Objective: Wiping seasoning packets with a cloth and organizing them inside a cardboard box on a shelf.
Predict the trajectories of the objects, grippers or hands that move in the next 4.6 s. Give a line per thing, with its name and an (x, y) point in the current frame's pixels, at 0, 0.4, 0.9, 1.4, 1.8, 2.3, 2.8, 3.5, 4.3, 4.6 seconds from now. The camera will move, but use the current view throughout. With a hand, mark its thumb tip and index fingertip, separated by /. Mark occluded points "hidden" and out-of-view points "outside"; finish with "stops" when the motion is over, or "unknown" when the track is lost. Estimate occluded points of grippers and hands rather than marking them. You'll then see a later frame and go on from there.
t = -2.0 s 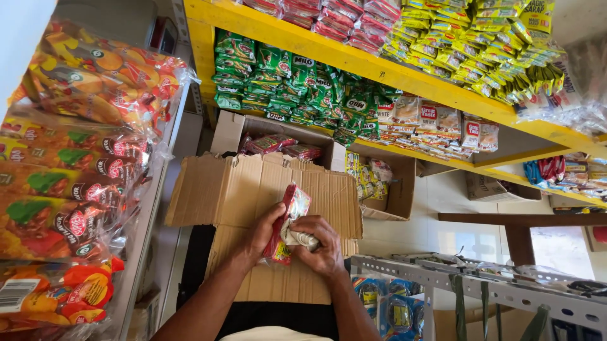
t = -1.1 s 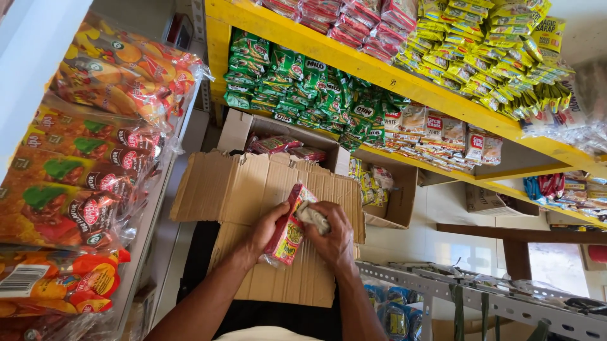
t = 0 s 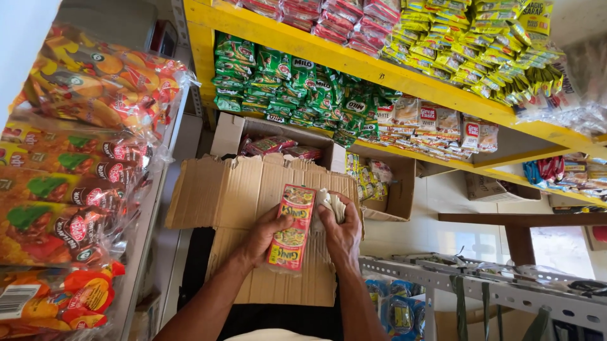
red and yellow seasoning packet bundle: (291, 228) (282, 219) (287, 227) (287, 235) (271, 223) (269, 225) (277, 235) (305, 224) (321, 98) outside
crumpled white cloth: (331, 205) (312, 234) (314, 243) (325, 216) (292, 251) (297, 239) (299, 257) (327, 240) (339, 165) (332, 79)
left hand: (290, 221)/(300, 212) (279, 213)/(290, 203) (287, 217)/(299, 203) (286, 218)/(298, 208) (263, 199)/(298, 199) (268, 199)/(301, 202) (268, 208)/(304, 209) (307, 257)/(309, 205) (333, 128)/(314, 96) (308, 26)/outside
right hand: (321, 210)/(331, 198) (301, 240)/(306, 223) (307, 247)/(310, 228) (313, 214)/(324, 200) (285, 257)/(287, 234) (287, 248)/(294, 229) (299, 261)/(299, 239) (327, 243)/(326, 223) (343, 162)/(342, 146) (337, 79)/(334, 57)

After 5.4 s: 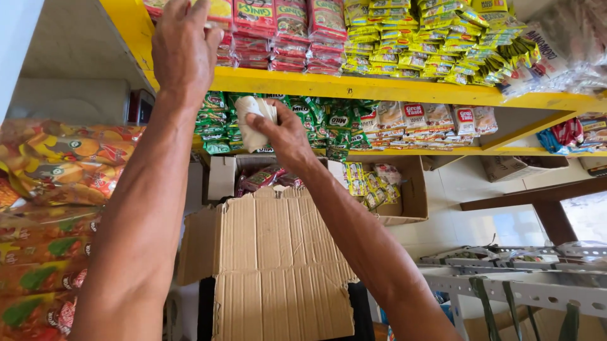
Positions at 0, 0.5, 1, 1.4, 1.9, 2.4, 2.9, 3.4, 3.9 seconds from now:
red and yellow seasoning packet bundle: (214, 8) (211, 37) hidden hidden hidden hidden hidden hidden hidden
red and yellow seasoning packet bundle: (262, 177) (266, 178) (271, 178) (269, 180) (265, 171) (286, 259) (283, 281) (288, 268) (295, 264)
crumpled white cloth: (255, 121) (300, 170) (300, 186) (319, 193) (312, 244) (329, 255) (289, 300) (280, 306) (307, 274)
left hand: (215, 31)/(209, 1) (277, 155)/(274, 161) (267, 182)/(263, 172) (267, 192)/(262, 174) (265, 176)/(267, 154) (266, 277)/(281, 251) (266, 283)/(284, 257) (271, 274)/(286, 254) (284, 261)/(291, 243)
right hand: (251, 120)/(253, 106) (289, 169)/(299, 161) (291, 186)/(297, 181) (317, 186)/(323, 182) (306, 248)/(309, 229) (319, 262)/(326, 242) (288, 309)/(286, 290) (279, 317)/(277, 294) (298, 281)/(304, 262)

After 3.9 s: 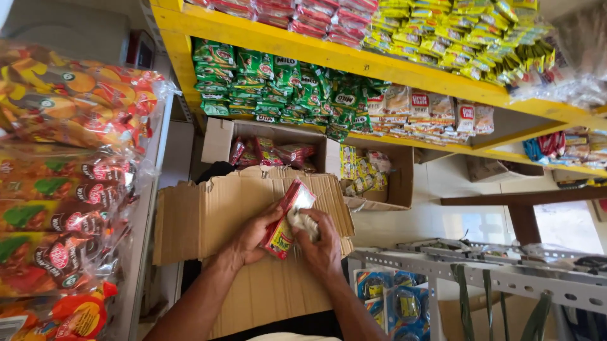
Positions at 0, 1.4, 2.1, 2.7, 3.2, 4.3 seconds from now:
crumpled white cloth: (303, 224) (306, 214) (282, 224) (304, 210) (280, 240) (303, 221)
right hand: (294, 229)/(302, 212) (299, 219)/(304, 204) (279, 231)/(277, 213) (299, 213)/(303, 198) (277, 246)/(276, 229) (300, 223)/(301, 212)

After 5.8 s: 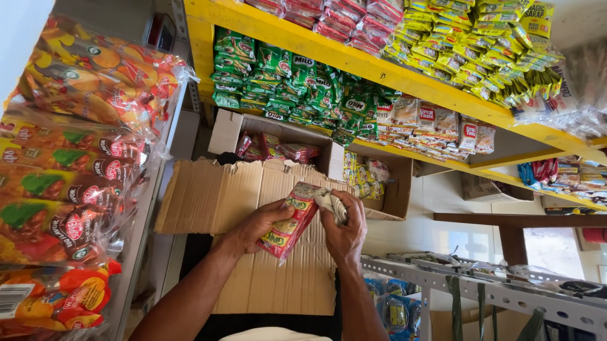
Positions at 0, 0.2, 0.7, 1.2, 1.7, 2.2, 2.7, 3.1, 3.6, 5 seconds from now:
crumpled white cloth: (331, 204) (324, 210) (302, 247) (313, 227) (318, 218) (310, 236) (329, 210) (293, 232) (320, 211) (317, 210)
left hand: (291, 212)/(303, 208) (289, 211)/(299, 207) (286, 204)/(295, 202) (290, 207)/(301, 195) (289, 206)/(296, 193) (284, 199)/(295, 187) (289, 201)/(306, 197) (283, 198)/(302, 201) (288, 208)/(304, 213) (287, 202)/(301, 204)
right hand: (323, 209)/(335, 193) (315, 215)/(326, 198) (291, 253)/(298, 234) (305, 229)/(314, 214) (307, 220)/(317, 207) (305, 237)/(314, 219) (319, 213)/(332, 200) (285, 238)/(292, 220) (315, 211)/(326, 201) (308, 210)/(318, 198)

